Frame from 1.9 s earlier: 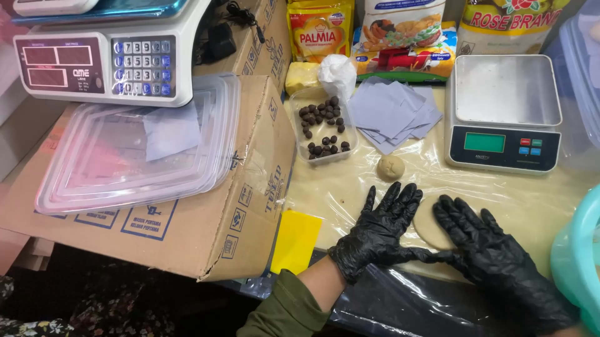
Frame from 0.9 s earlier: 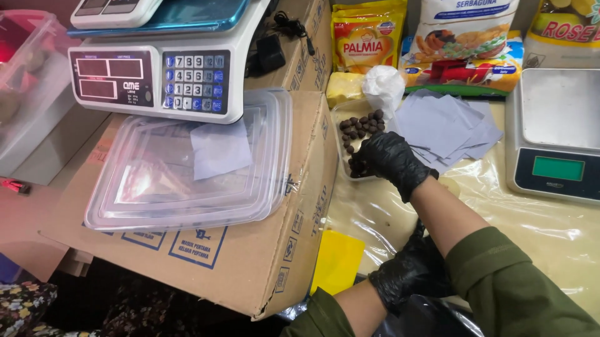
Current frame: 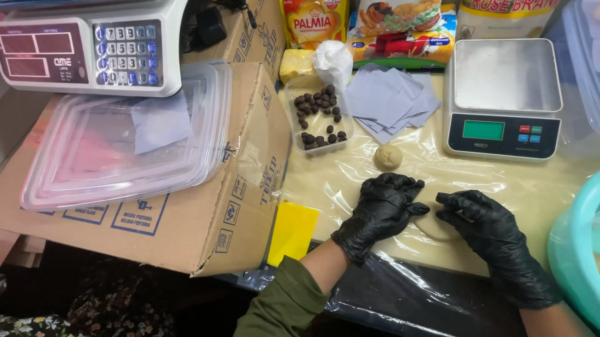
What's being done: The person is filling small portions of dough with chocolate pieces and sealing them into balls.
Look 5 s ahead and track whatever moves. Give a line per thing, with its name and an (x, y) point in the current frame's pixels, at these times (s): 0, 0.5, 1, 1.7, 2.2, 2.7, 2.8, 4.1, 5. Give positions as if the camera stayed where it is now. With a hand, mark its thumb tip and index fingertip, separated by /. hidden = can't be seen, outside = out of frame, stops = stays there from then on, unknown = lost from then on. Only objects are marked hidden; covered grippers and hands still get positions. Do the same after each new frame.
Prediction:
beige dough portion: (435, 221) (435, 221) (443, 218) (445, 220) (447, 224) (451, 223) (450, 224) (435, 217) (441, 226)
left hand: (425, 209)/(422, 182) (433, 201)/(430, 182) (431, 199)/(439, 176) (442, 223)/(448, 190) (442, 215)/(453, 194) (449, 216)/(453, 197) (450, 216)/(453, 197) (435, 210)/(429, 191) (435, 214)/(446, 207)
right hand: (444, 215)/(443, 197) (437, 224)/(433, 197) (457, 210)/(460, 182) (459, 222)/(453, 205) (455, 221)/(457, 207) (463, 228)/(468, 198) (463, 225)/(465, 205) (444, 215)/(445, 197) (452, 221)/(454, 194)

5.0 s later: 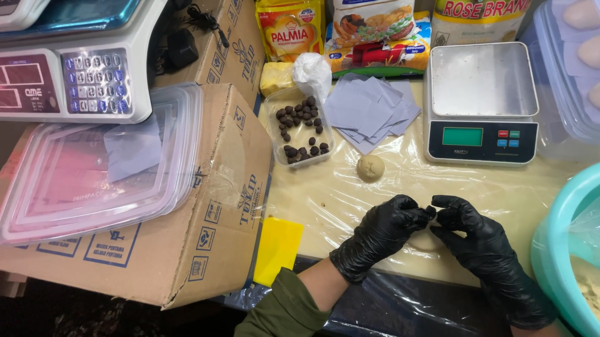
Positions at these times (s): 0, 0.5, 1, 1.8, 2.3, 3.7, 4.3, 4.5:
left hand: (419, 223)/(429, 216) (413, 233)/(431, 209) (418, 218)/(430, 199) (395, 227)/(420, 210) (414, 223)/(423, 220) (409, 234)/(422, 227) (416, 229)/(422, 214) (421, 223)/(421, 213)
right hand: (436, 230)/(436, 203) (435, 228)/(437, 205) (435, 225)/(436, 211) (475, 251)/(423, 227) (441, 226)/(430, 221) (435, 232)/(431, 222) (433, 236)/(426, 219) (432, 231)/(426, 216)

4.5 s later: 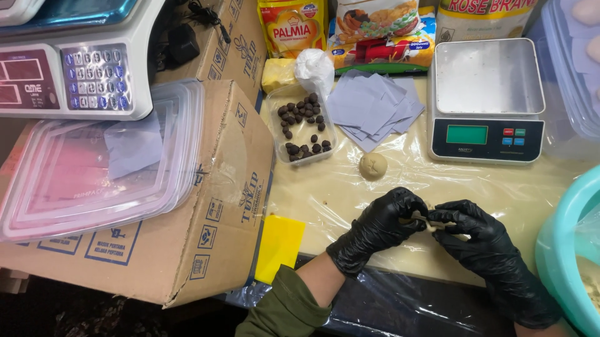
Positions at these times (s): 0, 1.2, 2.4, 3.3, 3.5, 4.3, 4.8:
left hand: (425, 222)/(425, 211) (424, 227)/(429, 207) (414, 207)/(421, 196) (411, 197)/(413, 188) stops
right hand: (436, 229)/(431, 214) (444, 224)/(430, 209) (428, 227)/(428, 208) (425, 228)/(425, 202) (423, 227)/(421, 212) (431, 224)/(421, 213) (422, 228)/(429, 206)

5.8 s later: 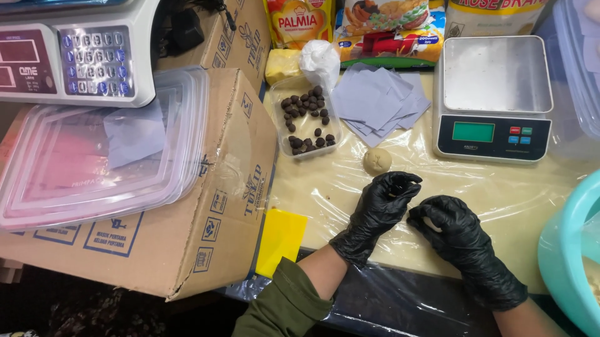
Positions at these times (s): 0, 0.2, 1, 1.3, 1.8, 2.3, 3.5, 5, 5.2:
right hand: (411, 220)/(414, 212) (413, 214)/(421, 205) (400, 237)/(417, 200) (406, 230)/(421, 199) (404, 229)/(412, 199) (405, 228)/(408, 215) (398, 230)/(403, 217) (398, 212)/(397, 198) (414, 228)/(417, 216)

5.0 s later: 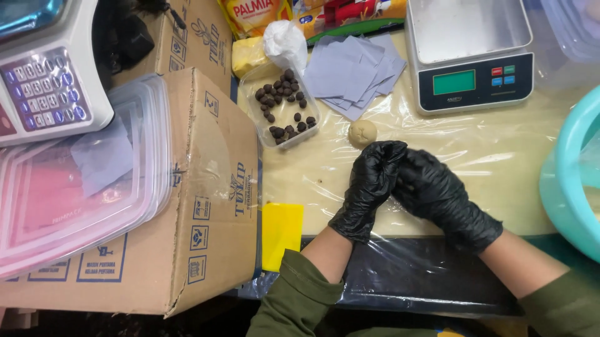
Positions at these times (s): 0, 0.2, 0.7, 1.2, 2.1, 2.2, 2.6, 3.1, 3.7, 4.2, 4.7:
beige dough portion: hidden (425, 194) (424, 181) (414, 181) hidden hidden hidden (428, 197) (427, 175) (407, 185) (406, 190)
right hand: (389, 181)/(384, 167) (408, 194)/(408, 182) (408, 187)/(410, 171) (393, 183)/(400, 168) (397, 197)/(394, 188) (410, 203)/(404, 194) (406, 205)/(400, 195) (414, 200)/(412, 190) (406, 180)/(408, 167) (396, 186)/(391, 170) (393, 192)/(388, 181)

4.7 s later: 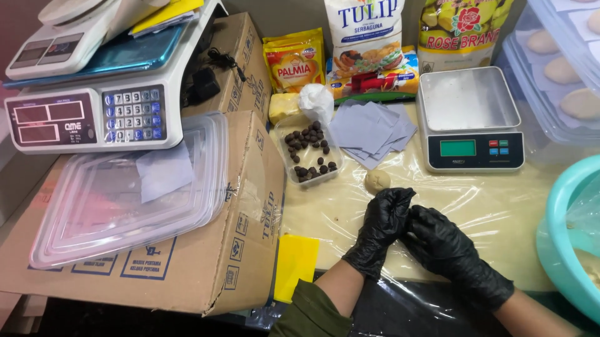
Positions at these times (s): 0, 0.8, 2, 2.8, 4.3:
beige dough portion: (414, 235) (417, 230) (434, 227) (437, 234) (427, 234)
right hand: (402, 235)/(398, 224) (404, 228)/(402, 215) (417, 227)/(418, 216) (423, 236)/(420, 227) (413, 235)/(415, 216)

